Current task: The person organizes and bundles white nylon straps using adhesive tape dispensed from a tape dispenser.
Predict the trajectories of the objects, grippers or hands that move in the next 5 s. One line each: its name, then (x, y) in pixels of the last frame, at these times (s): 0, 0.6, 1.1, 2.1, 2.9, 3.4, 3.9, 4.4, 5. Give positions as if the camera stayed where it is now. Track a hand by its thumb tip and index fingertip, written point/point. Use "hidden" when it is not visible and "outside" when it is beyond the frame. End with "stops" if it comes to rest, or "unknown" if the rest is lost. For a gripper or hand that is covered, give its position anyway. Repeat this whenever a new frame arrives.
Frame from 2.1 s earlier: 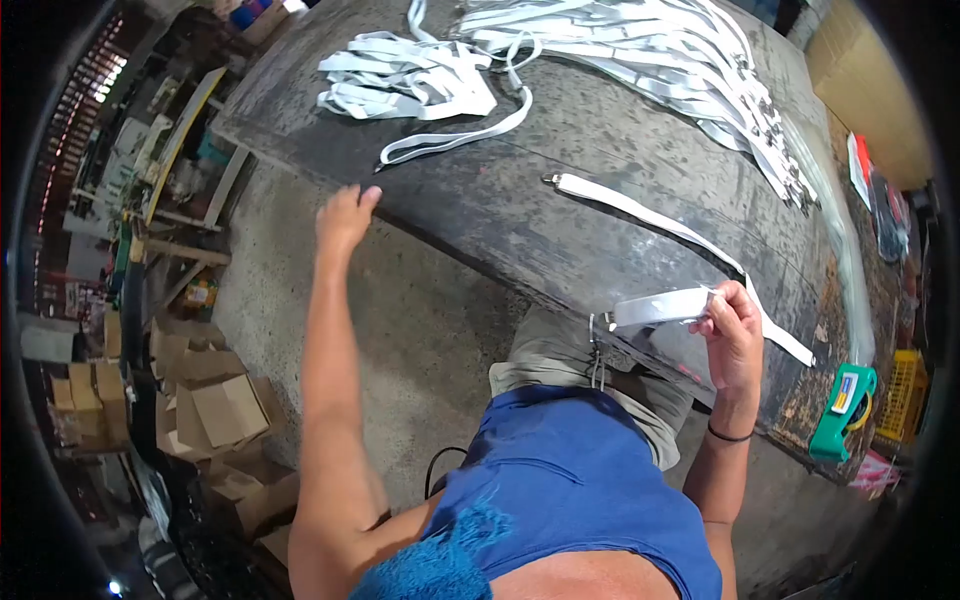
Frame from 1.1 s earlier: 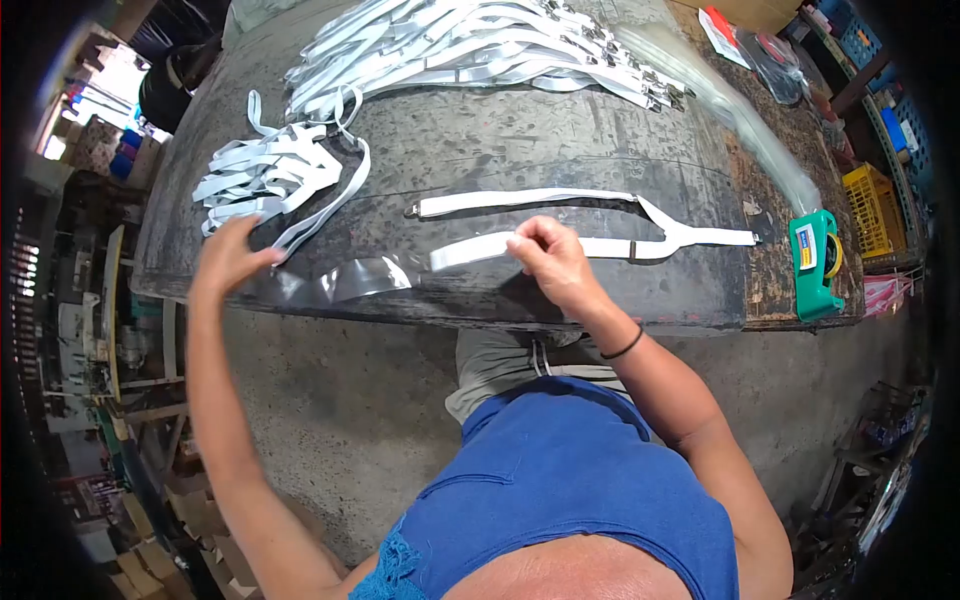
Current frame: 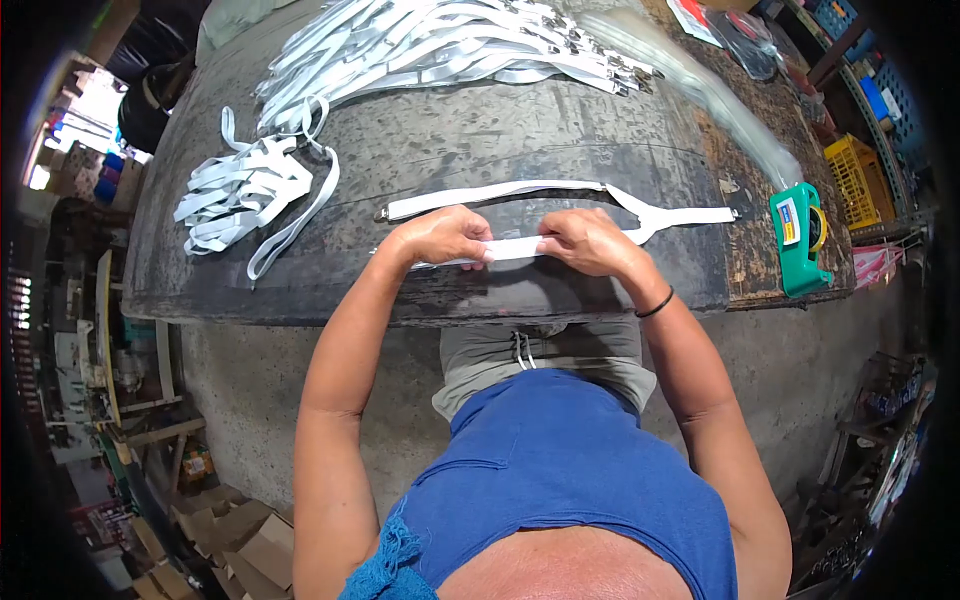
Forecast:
white Y-shaped suspender strap: (570, 242) (575, 243) (588, 244) (602, 242) (621, 223) (618, 225) (620, 231) (609, 236) (622, 225)
clear plastic sleeve: (442, 258) (479, 253) (489, 256) (502, 255) (500, 247) (503, 245) (500, 249) (495, 249) (511, 246)
left hand: (491, 260)/(484, 260) (533, 255)/(527, 255) (575, 254)/(567, 255) (594, 250)/(584, 251) (623, 232)/(609, 240) (634, 226)/(622, 236) (644, 223)/(638, 234) (597, 221)/(592, 202) (646, 272)/(637, 221)
right hand: (541, 243)/(549, 238) (591, 245)/(592, 240) (612, 239)/(606, 236) (653, 234)/(656, 220) (667, 216)/(662, 209) (663, 221)/(656, 212) (656, 222)/(655, 218) (654, 223)/(661, 220) (698, 230)/(710, 218)

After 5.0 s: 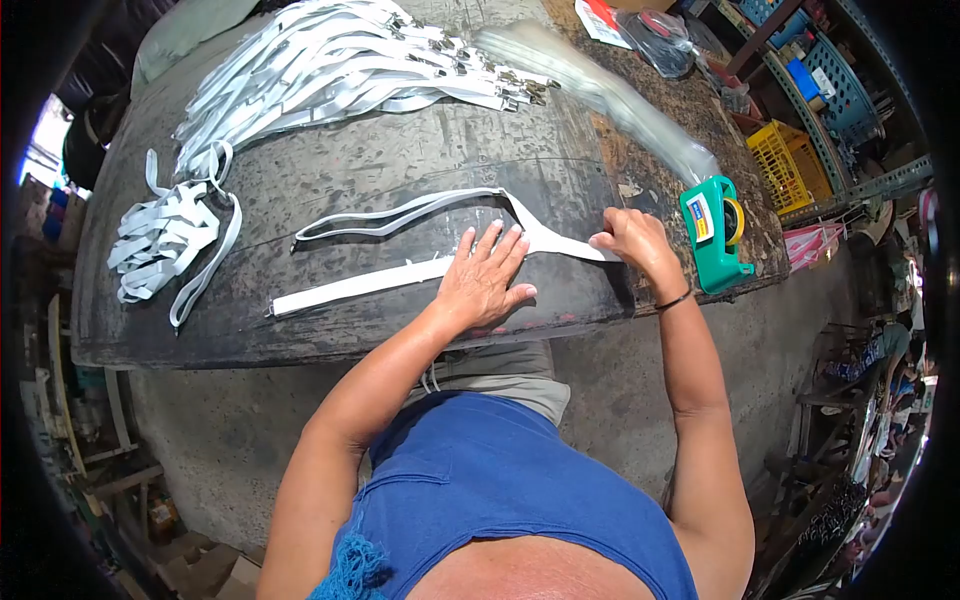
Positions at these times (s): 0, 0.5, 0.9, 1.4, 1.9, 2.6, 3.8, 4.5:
white Y-shaped suspender strap: (510, 244) (486, 263) (491, 267) (508, 262) (491, 267) (504, 264) stops
left hand: (533, 291)/(522, 240) (391, 238)/(393, 196) (291, 223)/(307, 202) (304, 236)/(311, 213) (298, 229)/(297, 209) (319, 289)/(303, 259) (366, 312)/(334, 288) (368, 313)/(335, 289)
right hand: (591, 241)/(605, 227) (520, 284)/(525, 236) (538, 268)/(526, 245) (562, 248)/(539, 236) (545, 264)/(548, 225) (616, 179)/(624, 159) (649, 126)/(666, 117) (644, 136)/(648, 134)

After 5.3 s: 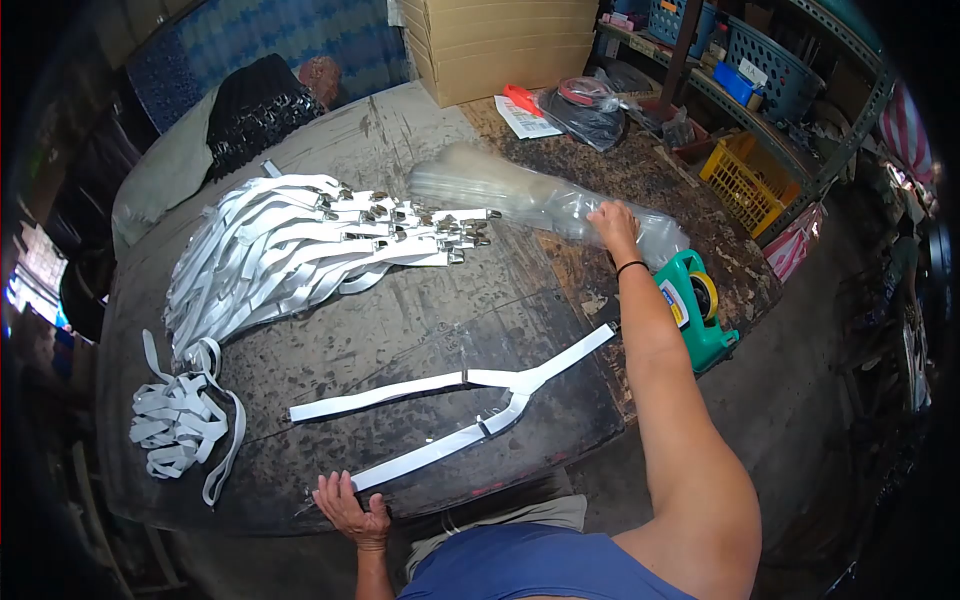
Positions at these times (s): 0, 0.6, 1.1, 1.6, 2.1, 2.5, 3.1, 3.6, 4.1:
clear plastic sleeve: (567, 208) (540, 182) (232, 544) outside (324, 506) (355, 526) (356, 527) (355, 523) (342, 520)
left hand: (378, 493)/(343, 475) (375, 498)/(336, 477) (335, 587)/(257, 535) outside (353, 551)/(368, 550) (371, 549)/(383, 546) (363, 523)/(374, 517) (353, 526)/(367, 526) (345, 522)/(356, 523)
right hand: (593, 216)/(600, 214) (569, 128)/(579, 127) (309, 598)/(297, 594) outside/(369, 594) (363, 407)/(386, 419) (319, 483)/(335, 489) (334, 521)/(342, 518) (324, 510)/(340, 503) (317, 511)/(334, 505)

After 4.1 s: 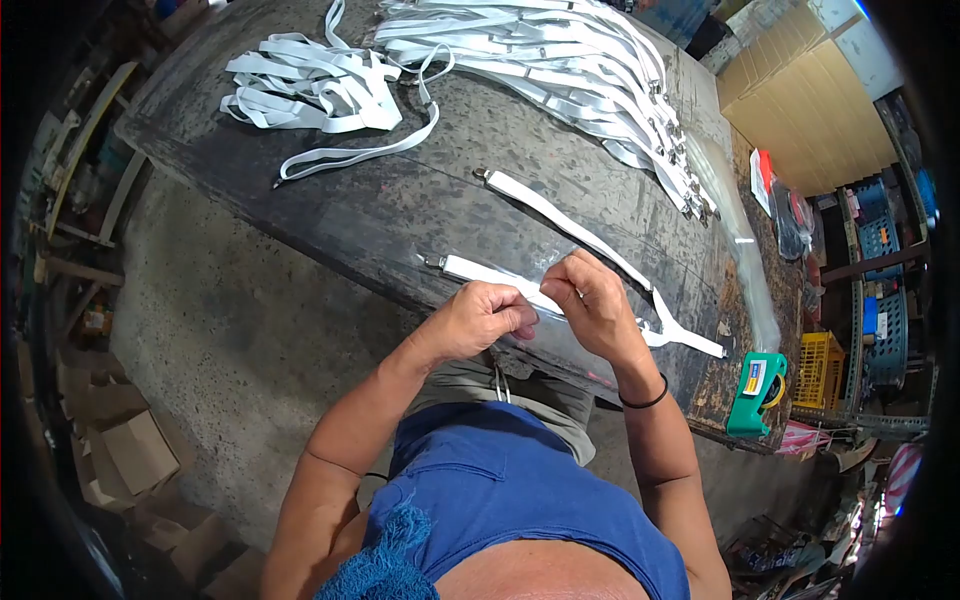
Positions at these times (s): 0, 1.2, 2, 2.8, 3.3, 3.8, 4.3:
white Y-shaped suspender strap: (645, 330) (613, 277) (624, 329) (640, 340) stops
clear plastic sleeve: (540, 310) (425, 247) (489, 288) (517, 319) (530, 317) (553, 307) (563, 294)
left hand: (530, 314)/(533, 323) (444, 258)/(451, 265) (492, 279)/(488, 283) (518, 319)/(518, 315) (528, 327)/(530, 319) (553, 317)/(547, 318) (567, 302)/(555, 308)
right hand: (540, 283)/(563, 292) (496, 189)/(503, 172) (575, 277)/(561, 260) (588, 300)/(569, 287) (590, 308)/(587, 296) (581, 304)/(584, 285) (590, 297)/(587, 275)

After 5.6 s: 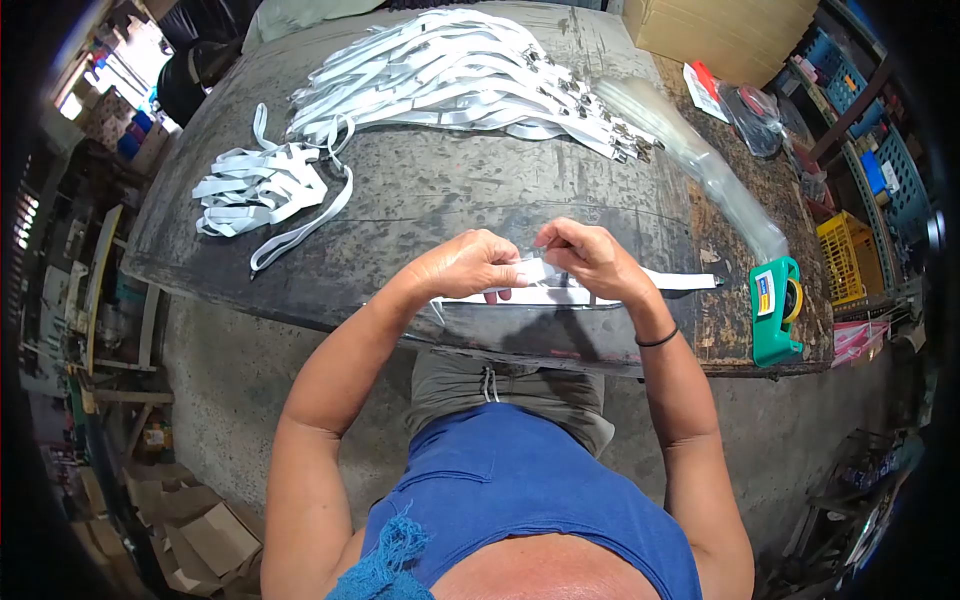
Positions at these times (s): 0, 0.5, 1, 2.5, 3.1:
clear plastic sleeve: (518, 274) (540, 266) (540, 264) (508, 203) (538, 218)
left hand: (525, 278)/(515, 285) (552, 268)/(538, 275) (557, 269)/(543, 274) (540, 206)/(544, 180) (547, 227)/(543, 220)
right hand: (550, 258)/(545, 244) (561, 242)/(561, 236) (562, 260)/(569, 258) (566, 210)/(566, 221) (606, 251)/(608, 246)

